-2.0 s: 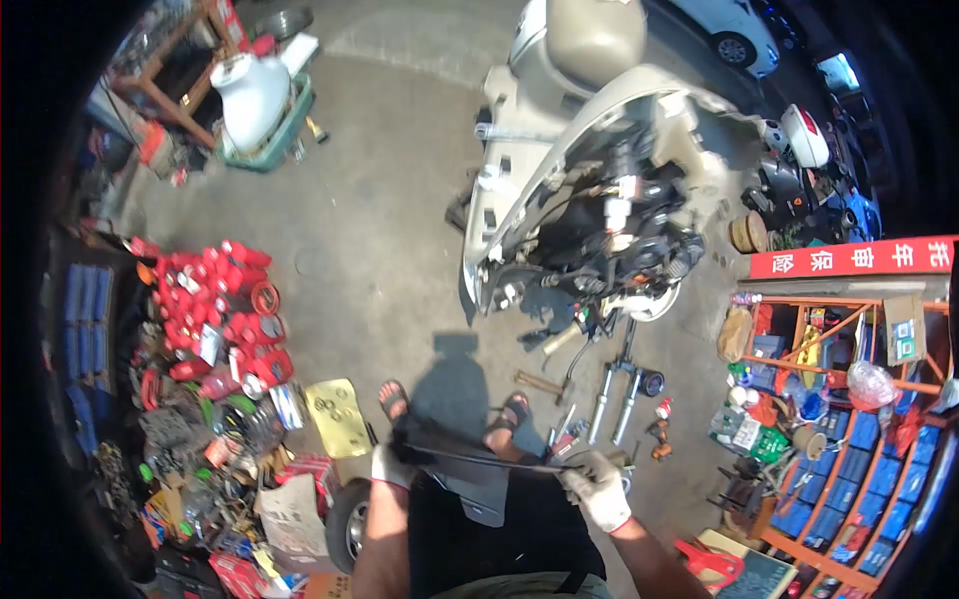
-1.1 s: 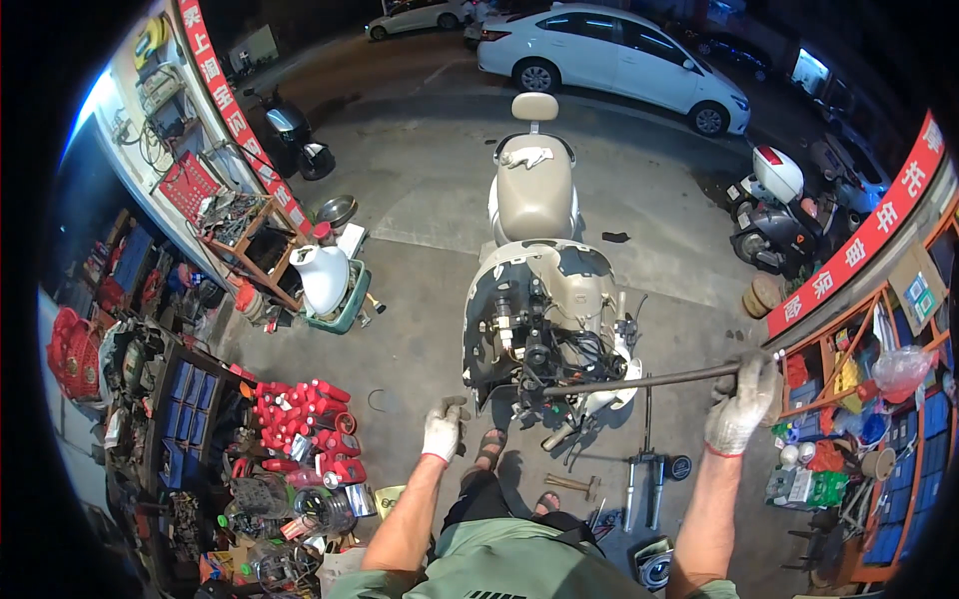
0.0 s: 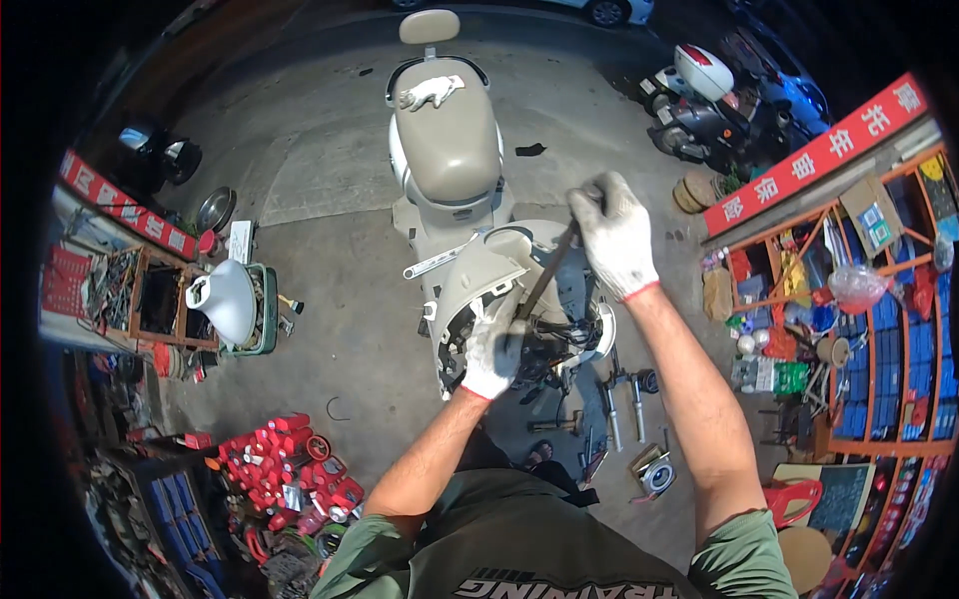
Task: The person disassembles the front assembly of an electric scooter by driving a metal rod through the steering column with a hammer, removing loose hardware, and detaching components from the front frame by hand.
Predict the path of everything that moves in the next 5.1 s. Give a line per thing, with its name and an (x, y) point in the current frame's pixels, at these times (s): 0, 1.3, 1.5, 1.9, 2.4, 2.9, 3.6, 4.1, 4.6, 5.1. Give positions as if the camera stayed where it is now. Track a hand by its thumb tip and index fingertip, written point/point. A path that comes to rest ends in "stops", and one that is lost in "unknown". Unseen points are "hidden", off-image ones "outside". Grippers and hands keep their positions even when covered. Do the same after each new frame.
long metal rod: (545, 279) hidden hidden hidden hidden hidden hidden hidden (511, 301) (514, 302)
wooden-handled hammer: (556, 424) (556, 424) (556, 424) (556, 424) (537, 436) (600, 459) (652, 467) (661, 429) (635, 366) (613, 340)
white work glove with red cuff: (614, 237) (624, 471) (581, 483) (559, 463) (529, 445) (594, 491) (645, 510) (669, 480) (665, 416) (653, 394)
left hand: (521, 325)/(518, 290) (483, 281)/(486, 290) (483, 278)/(483, 281) (468, 277)/(465, 275) (500, 273)/(478, 262) (482, 276)/(483, 275) (510, 283)/(506, 287) (519, 290)/(515, 291) (517, 296)/(516, 295) (524, 298)/(520, 294)
right hand: (578, 195)/(591, 197) (617, 452)/(613, 451) (570, 478)/(568, 477) (548, 455)/(548, 456) (527, 430)/(520, 436) (579, 477)/(579, 475) (637, 487)/(634, 475) (650, 458)/(648, 442) (632, 400)/(626, 381) (611, 379)/(603, 357)

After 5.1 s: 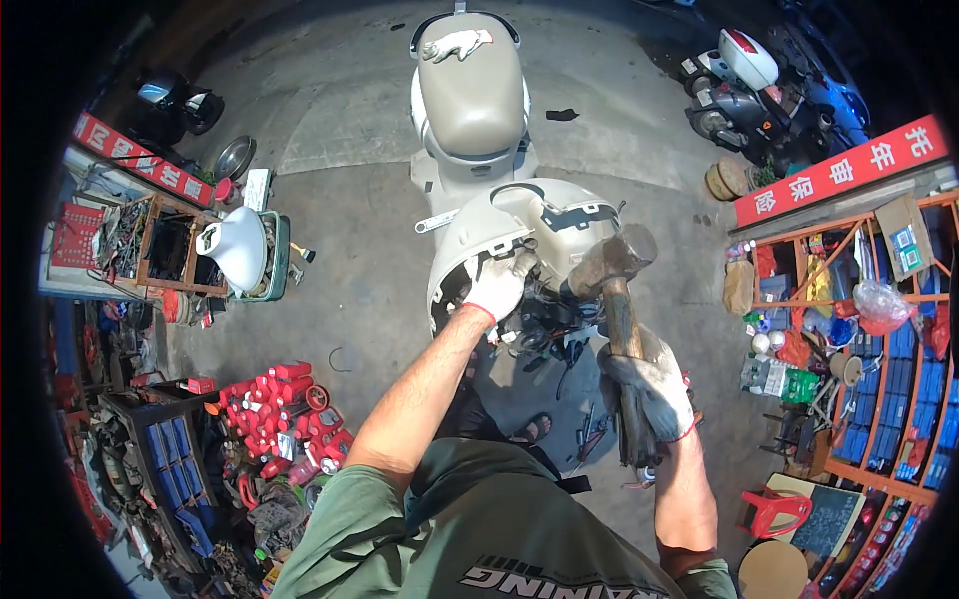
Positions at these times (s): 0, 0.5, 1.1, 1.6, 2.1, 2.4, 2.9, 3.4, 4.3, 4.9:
wooden-handled hammer: (620, 317) (590, 269) (581, 267) (574, 251) (567, 247) (565, 253) (554, 250) (583, 242) (567, 239) (549, 247)
white work glove with red cuff: (656, 386) (640, 330) (633, 322) (620, 303) (614, 308) (613, 327) (597, 319) (629, 318) (619, 315) (604, 313)
left hand: (534, 260)/(531, 256) (538, 265)/(535, 257) (541, 266)/(537, 264) (534, 263)/(537, 259) (529, 272)/(531, 275) (540, 271)/(536, 269) (542, 268)/(536, 270) (535, 273)/(541, 271) stops
right hand: (612, 362)/(607, 335) (585, 299)/(581, 281) (577, 294)/(573, 273) (566, 280)/(564, 262) (559, 274)/(567, 256) (559, 288)/(563, 272) (539, 282)/(547, 262) (570, 271)/(576, 261) (560, 274)/(567, 259) (554, 278)/(562, 265)

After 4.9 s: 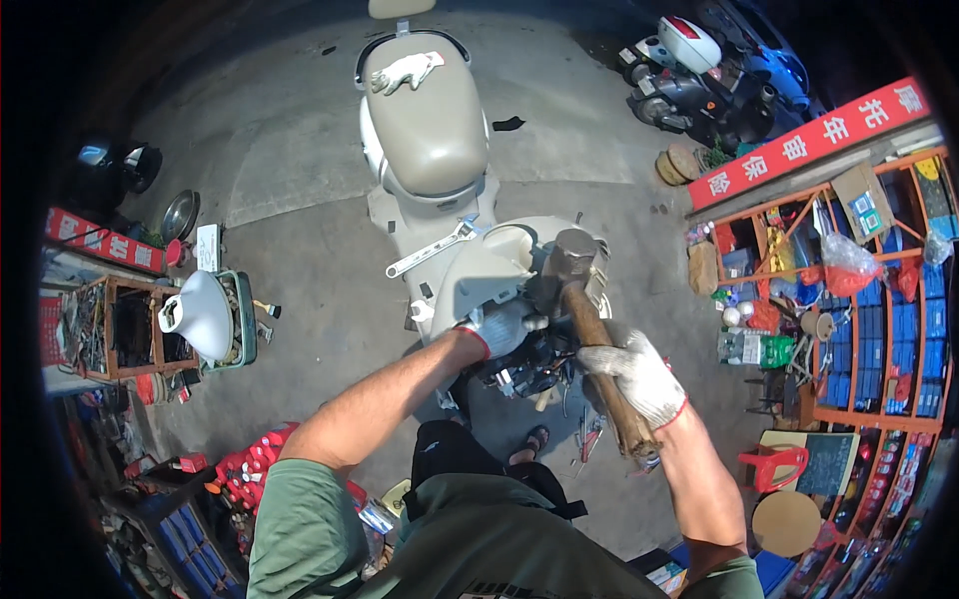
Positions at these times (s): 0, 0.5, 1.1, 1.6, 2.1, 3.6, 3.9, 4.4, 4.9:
long metal rod: (535, 322) (543, 322) (539, 321) (535, 320) (529, 332) (526, 282) (524, 272) (546, 267) (576, 282)
wooden-handled hammer: (590, 328) (605, 324) (617, 310) (641, 364) (640, 375) (646, 458) (643, 464) stops
white work glove with red cuff: (641, 377) (652, 378) (668, 371) (669, 423) (665, 432) (642, 495) stops
left hand: (548, 323)/(545, 321) (533, 318)/(545, 316) (543, 321)/(546, 315) (546, 318)/(542, 307) (541, 336)/(532, 317) (558, 295)/(559, 282) (561, 285)/(563, 275) (575, 276)/(579, 271) (612, 193)/(607, 184)
right hand: (596, 355)/(592, 332) (598, 351)/(588, 330) (610, 346)/(603, 317) (634, 387)/(625, 370) (625, 401)/(621, 381) (632, 472)/(626, 466) (628, 475)/(621, 469) (626, 485)/(619, 486) (626, 478)/(619, 480)

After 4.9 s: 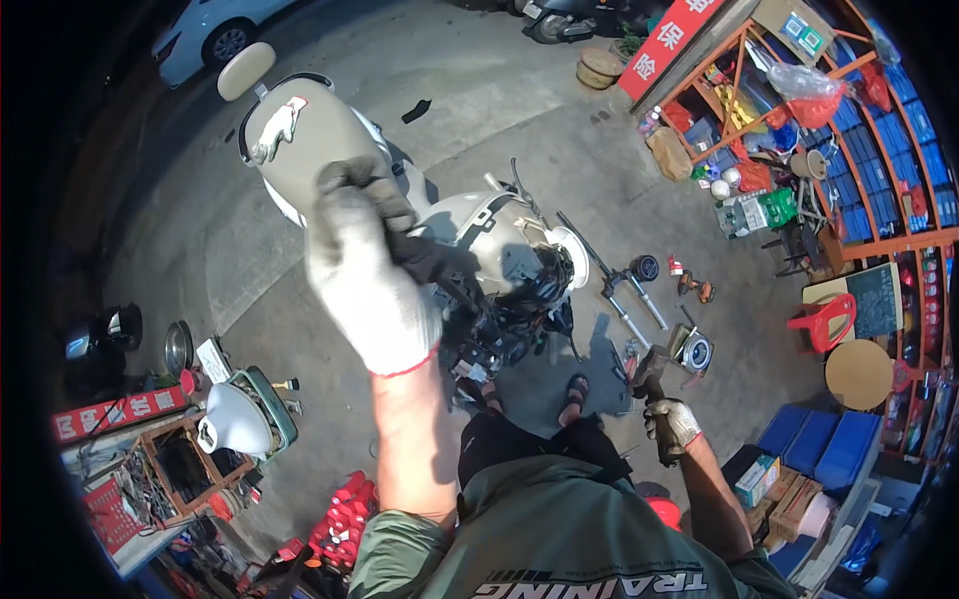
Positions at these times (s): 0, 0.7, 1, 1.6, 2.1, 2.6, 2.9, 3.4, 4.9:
long metal rod: (435, 267) (528, 397) (525, 398) (523, 398) (534, 392) stops
wooden-handled hammer: (655, 392) (672, 370) (651, 382) (600, 338) (597, 346) stops
small metal bearing ring: hidden hidden hidden (550, 323) (550, 323) (545, 322) (547, 339) (550, 368) (484, 492)
white work glove with red cuff: (674, 424) (688, 386) (652, 389) (620, 352) (616, 365) (606, 367) (611, 369) (611, 365) (619, 344)
left hand: (332, 194)/(357, 173) (586, 409)/(600, 366) (639, 365)/(630, 370) (579, 390)/(575, 387) (556, 368)/(562, 361) (555, 331)/(549, 320) (557, 326)/(553, 321) (561, 377)/(553, 371) (477, 500)/(475, 493)
right hand: (653, 406)/(648, 410) (665, 382)/(665, 386) (644, 395)/(643, 399) (620, 353)/(618, 345) (605, 366)/(608, 353) (596, 362)/(602, 351) (592, 363)/(597, 354) (569, 371)/(571, 360) (602, 351)/(601, 347)

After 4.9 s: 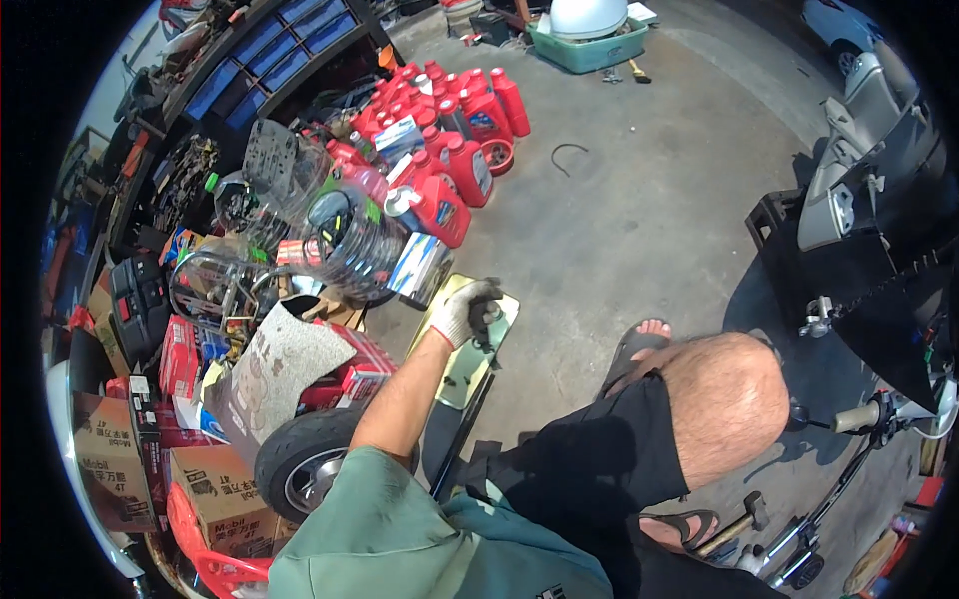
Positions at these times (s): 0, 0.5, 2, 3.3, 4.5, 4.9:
small metal bearing ring: (489, 310) (443, 321) hidden hidden hidden hidden
white work glove with red cuff: (751, 560) (736, 558) (886, 385) (904, 324) (890, 329) (857, 360)
left hand: (483, 284)/(496, 285) (460, 322)/(445, 315) (938, 297)/(931, 288) (885, 255)/(879, 228) (885, 168)/(872, 180) (839, 90)/(835, 120)
right hand: (739, 535)/(741, 533) (732, 534)/(731, 533) (914, 326)/(918, 311) (922, 292)/(934, 294) (903, 284)/(937, 253) (881, 319)/(895, 262)

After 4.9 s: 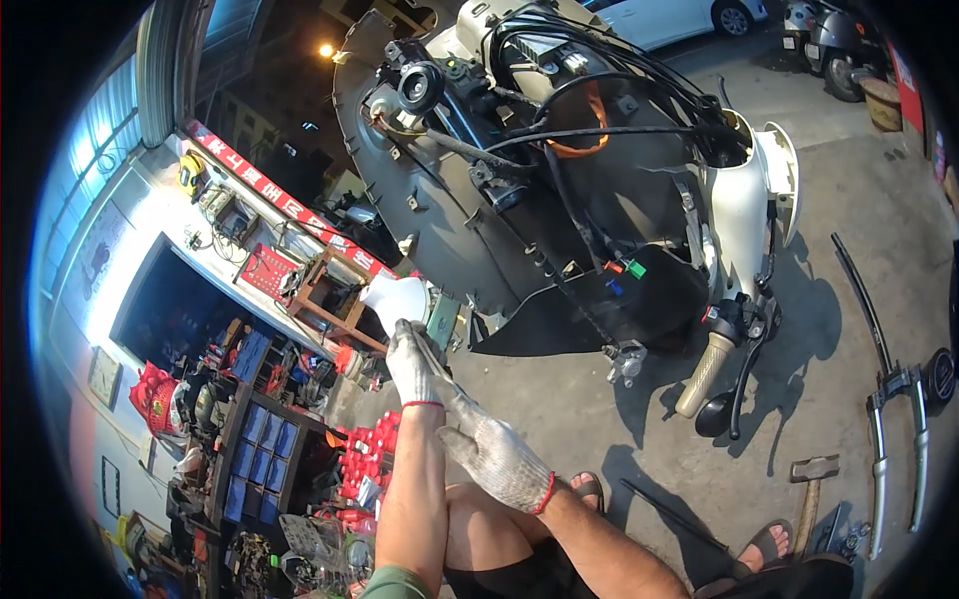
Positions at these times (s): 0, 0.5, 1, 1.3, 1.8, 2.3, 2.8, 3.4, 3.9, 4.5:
white work glove with red cuff: (494, 446) (541, 396) (474, 428) (374, 392) (473, 426) (480, 418) (488, 414) (489, 416) (493, 414) (497, 411)
left hand: (397, 318)/(417, 328) (468, 326)/(487, 336) (416, 321)/(433, 329) (355, 353)/(378, 342) (416, 339)/(432, 348) (419, 343)/(432, 355) (423, 347)/(437, 356) (423, 344)/(437, 355) (430, 345)/(444, 354) (436, 345)/(448, 351)
right hand: (445, 431)/(444, 381) (511, 358)/(493, 325) (437, 404)/(438, 351) (464, 459)/(440, 444) (517, 258)/(522, 213) (515, 254)/(515, 212) (518, 245)/(521, 209) (503, 243)/(500, 213) (534, 226)/(508, 210) (541, 223)/(512, 207)

